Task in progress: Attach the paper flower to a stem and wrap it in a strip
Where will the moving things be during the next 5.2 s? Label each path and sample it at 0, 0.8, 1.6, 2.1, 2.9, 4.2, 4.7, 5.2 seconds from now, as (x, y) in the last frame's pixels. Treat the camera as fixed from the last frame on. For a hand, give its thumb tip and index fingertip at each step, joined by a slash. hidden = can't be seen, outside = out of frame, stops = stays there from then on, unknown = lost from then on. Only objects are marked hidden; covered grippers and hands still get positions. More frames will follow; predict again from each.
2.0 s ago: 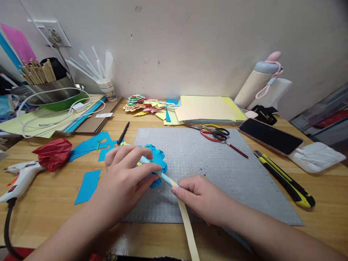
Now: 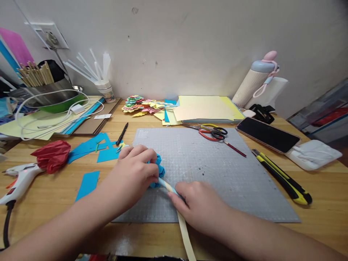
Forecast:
layered paper flower on a blue stem: (162, 181) (162, 177) (162, 176) (179, 144) (162, 156) (186, 137) (185, 138) (207, 122)
long cream paper strip: (182, 223) (183, 220) (184, 219) (212, 204) (191, 210) (191, 211) (194, 212) (248, 206)
left hand: (157, 174)/(155, 181) (159, 175)/(160, 168) (161, 168)/(155, 159) (160, 153)/(159, 149) (174, 162)/(172, 173) (96, 143)/(94, 142) unknown
right hand: (171, 194)/(180, 204) (173, 187)/(181, 200) (172, 186)/(183, 199) (190, 155)/(196, 176) (175, 165)/(170, 179) (191, 145)/(188, 154) (191, 147)/(189, 154) (212, 133)/(213, 138)

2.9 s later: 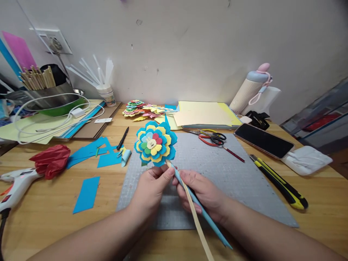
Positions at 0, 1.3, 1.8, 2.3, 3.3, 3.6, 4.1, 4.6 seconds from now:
layered paper flower on a blue stem: (166, 161) (189, 143) (187, 144) (209, 128) (162, 169) (157, 167) (129, 148) (127, 147)
long cream paper strip: (195, 216) (194, 217) (198, 218) (250, 211) (220, 228) (215, 214) (233, 137) (198, 134)
white hot glue gun: (21, 181) (21, 181) hidden hidden (194, 161) (194, 161) (194, 161) (194, 153)
left hand: (178, 168)/(176, 179) (102, 149)/(99, 148) unknown
right hand: (179, 171)/(174, 184) (193, 151)/(191, 159) (193, 152)/(191, 160) (213, 139)/(215, 144) (180, 180)/(176, 197) (176, 175)/(167, 195) (180, 180)/(180, 178) (185, 164)/(186, 161)

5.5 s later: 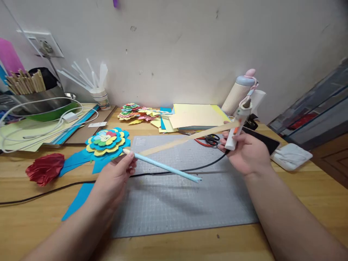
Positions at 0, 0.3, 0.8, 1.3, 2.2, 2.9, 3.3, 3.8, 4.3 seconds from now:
layered paper flower on a blue stem: (123, 150) (118, 150) (125, 154) (130, 160) (128, 159) (123, 154) (121, 152) (112, 151) (119, 152)
long cream paper strip: (185, 139) (175, 137) (164, 160) (191, 165) (171, 161) (165, 156) (162, 155) (152, 149) (160, 152)
white hot glue gun: (240, 120) (267, 115) (184, 156) (177, 169) (181, 170) (186, 163) (188, 160) (189, 158) (181, 160)
left hand: (136, 151)/(133, 156) (130, 151)/(129, 156) (135, 158)/(134, 163) (143, 165)/(143, 172) (141, 163)/(140, 171) (136, 158)/(136, 165) (135, 157)/(134, 164) (125, 152)/(124, 159) unknown
right hand: (235, 135)/(230, 126) (272, 121)/(254, 122) (194, 175)/(184, 177) (178, 187)/(175, 188) (178, 181)/(181, 190) (182, 171)/(181, 176) (184, 167)/(186, 177) (186, 154)/(190, 176) (175, 186)/(169, 173)

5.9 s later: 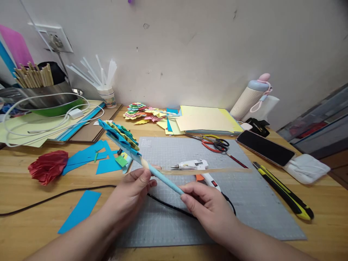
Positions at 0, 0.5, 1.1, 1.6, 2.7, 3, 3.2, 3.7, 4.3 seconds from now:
layered paper flower on a blue stem: (139, 158) (137, 160) (132, 160) (130, 160) (137, 152) (139, 153) stops
long cream paper strip: (198, 172) (217, 183) (227, 204) (227, 202) (205, 187) (231, 209) (223, 197) (225, 194) (209, 183)
left hand: (151, 169)/(154, 172) (150, 170)/(161, 174) (151, 173)/(163, 178) (153, 173)/(167, 181) (163, 179)/(162, 163) (163, 180)/(163, 160) (163, 177)/(161, 158) (162, 172)/(160, 160) (163, 177)/(161, 163)
right hand: (180, 195)/(173, 197) (178, 196)/(178, 201) (176, 202)/(183, 199) (180, 196)/(181, 208) (177, 198)/(178, 208) (178, 197)/(178, 211) (179, 194)/(180, 201) (175, 195)/(174, 194) (177, 197)/(177, 205)

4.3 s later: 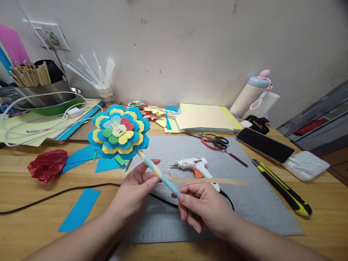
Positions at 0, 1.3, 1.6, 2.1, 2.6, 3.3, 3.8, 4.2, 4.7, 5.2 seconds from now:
layered paper flower on a blue stem: (138, 150) (141, 151) (121, 153) (120, 152) (107, 151) (115, 155) stops
long cream paper strip: (207, 181) (215, 189) (196, 163) (190, 145) (177, 141) (190, 156) (189, 154) (186, 149) (176, 144) (173, 145)
white hot glue gun: (197, 166) (197, 166) (198, 165) (202, 159) (254, 141) (195, 177) (195, 177) (196, 175) (200, 168) (204, 162)
left hand: (161, 175)/(159, 161) (162, 176)/(163, 167) (149, 161)/(148, 160) (141, 156)/(144, 155) (135, 154)/(134, 152) (147, 161)/(145, 160) (147, 161)/(146, 160) (147, 160)/(145, 158) (144, 159)/(143, 157) (143, 159)/(142, 156)
right hand: (175, 195)/(176, 203) (176, 191)/(170, 203) (200, 166)/(202, 176) (199, 161)/(202, 165) (252, 153)/(234, 151) (194, 193)/(179, 173) (192, 193)/(180, 175) (191, 190)/(180, 177) (194, 180)/(189, 182) (199, 172)/(194, 175)

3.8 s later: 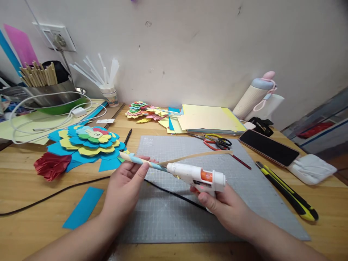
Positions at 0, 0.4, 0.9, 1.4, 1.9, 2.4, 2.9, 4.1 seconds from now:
long cream paper strip: (193, 155) (190, 150) (179, 145) (176, 146) (174, 149) (185, 144) (187, 157) (199, 165)
white hot glue gun: (199, 178) (200, 176) (204, 169) (208, 163) (210, 156) (203, 160) stops
left hand: (151, 160)/(149, 159) (151, 160)/(148, 158) (148, 159)/(146, 156) (147, 159)/(146, 156) (148, 160)/(146, 157) (142, 159)/(142, 155) (153, 166)/(151, 161) (161, 178)/(160, 177)
right hand: (196, 193)/(183, 176) (195, 191)/(183, 177) (198, 181)/(192, 182) (203, 173)/(197, 176) (207, 162)/(198, 170) (203, 154)/(209, 173) (188, 189)/(180, 185) (188, 191)/(180, 190)

